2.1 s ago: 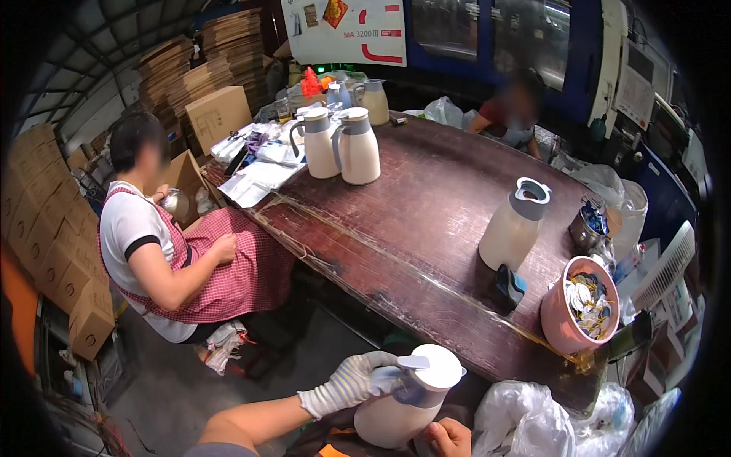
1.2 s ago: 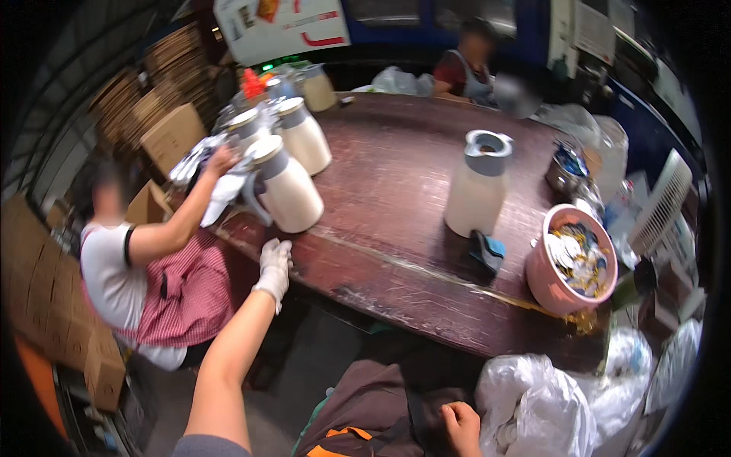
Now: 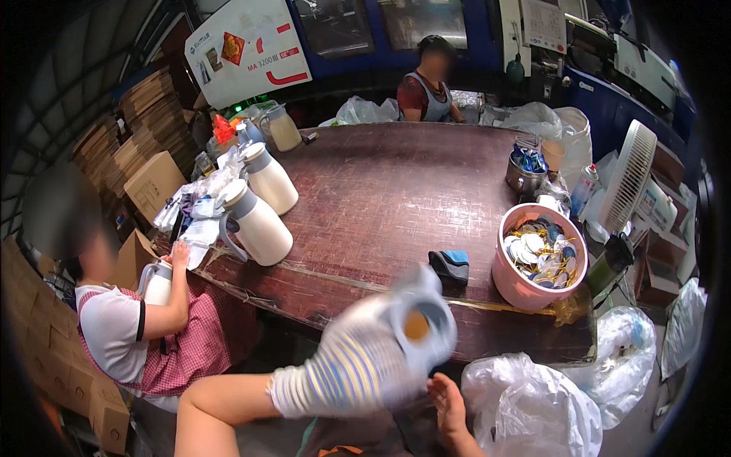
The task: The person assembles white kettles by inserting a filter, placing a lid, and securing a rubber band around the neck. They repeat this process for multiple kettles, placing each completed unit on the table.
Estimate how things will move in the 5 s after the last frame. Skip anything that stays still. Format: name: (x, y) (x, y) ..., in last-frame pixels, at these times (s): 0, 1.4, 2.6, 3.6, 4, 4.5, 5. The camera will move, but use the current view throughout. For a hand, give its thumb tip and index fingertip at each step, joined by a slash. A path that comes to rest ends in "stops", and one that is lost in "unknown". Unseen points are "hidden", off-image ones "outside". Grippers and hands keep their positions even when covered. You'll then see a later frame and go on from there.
white kettle with grey handle: (383, 337) (399, 406) (381, 424) (382, 424) (393, 420) (393, 410) (397, 401)
round white kettle lid: hidden hidden (392, 426) (405, 427) (432, 401) (428, 400) (406, 354)
left hand: (406, 377)/(416, 355) (404, 395)/(404, 387) (395, 387)/(404, 366) (395, 391)/(397, 382) (411, 412)/(416, 411) (409, 439)/(421, 428) (406, 403)/(411, 406)
right hand: (447, 386)/(439, 377) (526, 428)/(540, 417) (386, 453)/(372, 420) outside/(390, 431) (421, 404)/(424, 382) (415, 417)/(419, 377) (536, 286)/(535, 284)

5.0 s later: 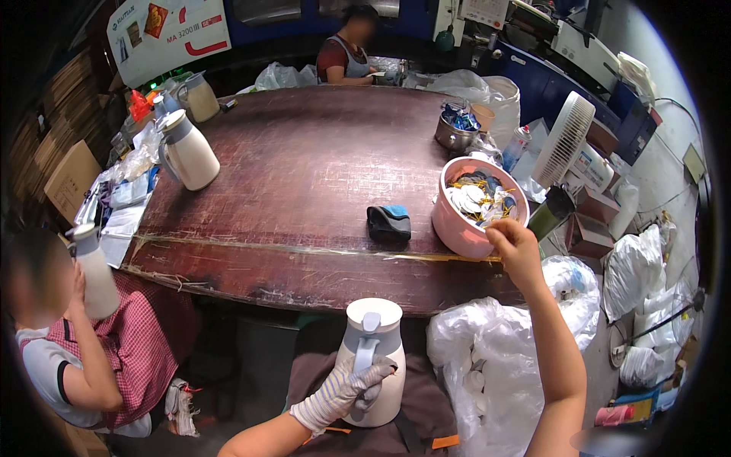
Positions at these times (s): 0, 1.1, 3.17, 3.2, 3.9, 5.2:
white kettle with grey handle: (371, 366) (363, 353) (359, 362) (361, 361) (345, 373) (182, 186)
round white kettle lid: (373, 313) (357, 296) (356, 300) (359, 301) (337, 327) (160, 151)
round blue tag with yellow elastic band: hidden (460, 247) (359, 340) (361, 330) (392, 363) hidden
left hand: (388, 365)/(391, 368) (343, 336)/(372, 351) (366, 358)/(368, 341) (366, 352)/(366, 341) (326, 354)/(313, 337) (246, 255)/(235, 243)
right hand: (491, 232)/(489, 231) (462, 252)/(461, 232) (366, 328)/(366, 311) (370, 323)/(369, 310) (404, 354)/(408, 361) (382, 367)/(377, 363)

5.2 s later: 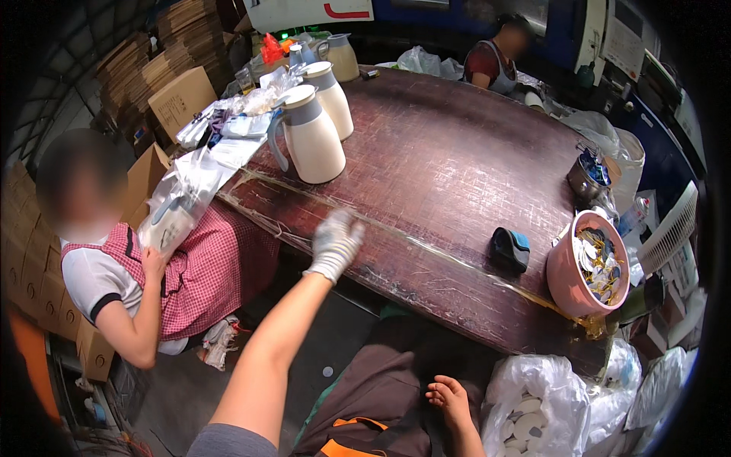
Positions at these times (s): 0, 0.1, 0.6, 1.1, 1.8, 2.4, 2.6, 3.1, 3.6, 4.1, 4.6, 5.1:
white kettle with grey handle: hidden hidden hidden hidden (478, 156) (478, 156) (478, 156) (478, 156) (451, 150) (473, 152) (430, 286) (437, 390)
left hand: (360, 228)/(352, 212) (385, 242)/(378, 225) (377, 238)/(376, 235) (378, 238)/(377, 236) (374, 240)/(374, 238) (380, 240)/(375, 229) (385, 243)/(375, 226) (386, 244)/(377, 228) (386, 246)/(377, 230) (381, 244)/(373, 230) (394, 247)/(412, 234) (434, 377)/(445, 358)
right hand: (440, 384)/(437, 378) (443, 383)/(438, 379) (444, 379)/(437, 376) (444, 382)/(439, 380) (463, 387)/(450, 395) (456, 389)/(445, 391) (476, 334)/(473, 327) (497, 140)/(521, 114) (444, 181)/(453, 138) (488, 200)/(471, 163) (446, 354)/(463, 331) (521, 424)/(536, 415)

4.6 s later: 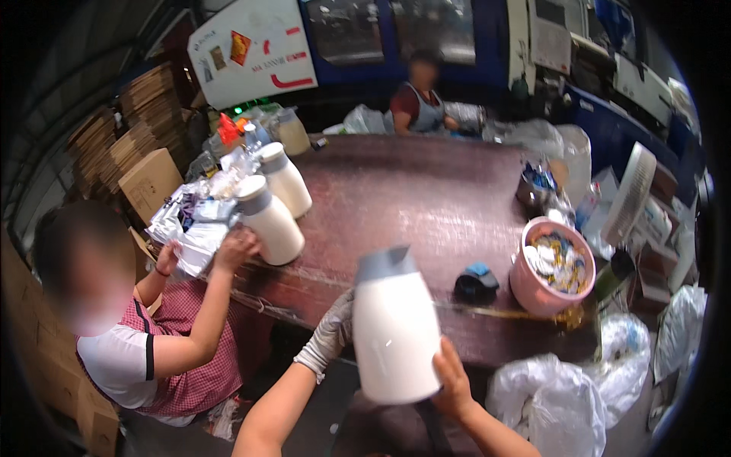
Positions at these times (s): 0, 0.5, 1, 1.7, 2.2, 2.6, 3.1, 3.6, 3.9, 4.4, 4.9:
white kettle with grey handle: (395, 328) (432, 412) (434, 416) (425, 421) (417, 447) (424, 419) (410, 425) (433, 402) (432, 394) (430, 391) (426, 395)
round white kettle lid: hidden hidden hidden (467, 412) outside (491, 389) (455, 402) (450, 361) (445, 353) (443, 344) (444, 345)
round blue tag with yellow elastic band: hidden hidden hidden hidden hidden hidden hidden hidden (534, 250) (530, 292) (481, 332)
left hand: (355, 303)/(369, 289) (418, 400)/(425, 383) (417, 412)/(429, 396) (425, 432)/(433, 410) (465, 400)/(466, 394) (456, 429)/(459, 405) (418, 421)/(419, 413) (441, 418)/(443, 417) (447, 408)/(448, 407) (432, 376)/(446, 389) (426, 391)/(428, 383)
right hand: (426, 380)/(432, 356) (533, 420)/(544, 407) (537, 413)/(547, 398) (444, 425)/(468, 385) outside (474, 387)/(479, 368) (439, 424)/(440, 385) (533, 269)/(530, 263) (536, 254)/(536, 248) (533, 294)/(532, 276) (435, 388)/(436, 382)

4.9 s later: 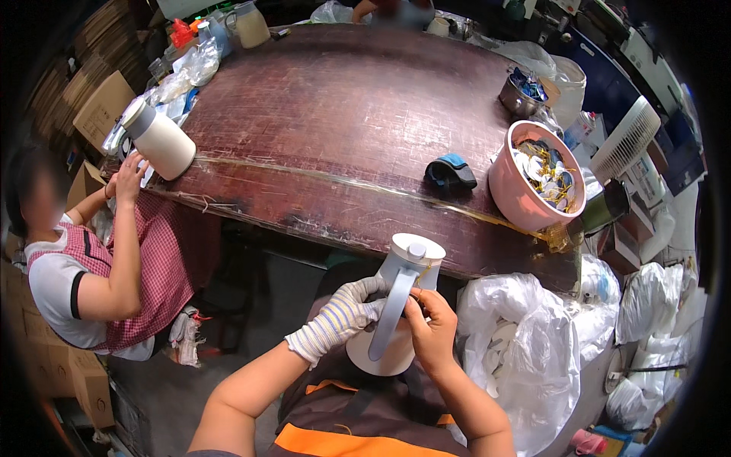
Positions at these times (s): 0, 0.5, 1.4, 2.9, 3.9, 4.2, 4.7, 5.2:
white kettle with grey handle: (394, 308) (394, 310) (401, 308) (239, 170) (155, 107) stops
round white kettle lid: (418, 247) (419, 246) (428, 246) (207, 122) (131, 65) stops
round blue tag with yellow elastic band: (464, 237) (387, 276) (404, 288) (208, 130) hidden hidden (185, 94) hidden
left hand: (395, 304)/(398, 294) (373, 280)/(374, 263) (384, 293)/(385, 261) (203, 161)/(194, 153) (269, 175)/(255, 167) (265, 175)/(255, 167) (257, 176)/(254, 171) (257, 175)/(255, 172)
right hand: (406, 302)/(407, 293) (424, 294)/(415, 268) (399, 301)/(399, 271) (411, 343)/(406, 336) (405, 330)/(406, 324) (405, 328)/(407, 320) (403, 329)/(405, 320) (401, 331)/(402, 323)

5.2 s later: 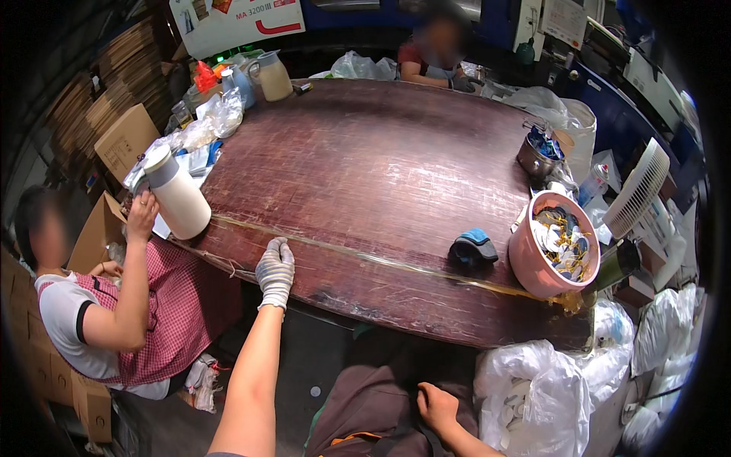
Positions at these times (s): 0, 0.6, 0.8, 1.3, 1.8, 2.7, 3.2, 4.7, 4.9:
left hand: (285, 245)/(282, 240) (284, 245)/(282, 241) (286, 245)/(284, 242) (286, 245)/(284, 243) (286, 246)/(284, 243) (287, 244)/(284, 241) (287, 245)/(285, 242) (346, 356)/(339, 355) (346, 333)/(331, 315)

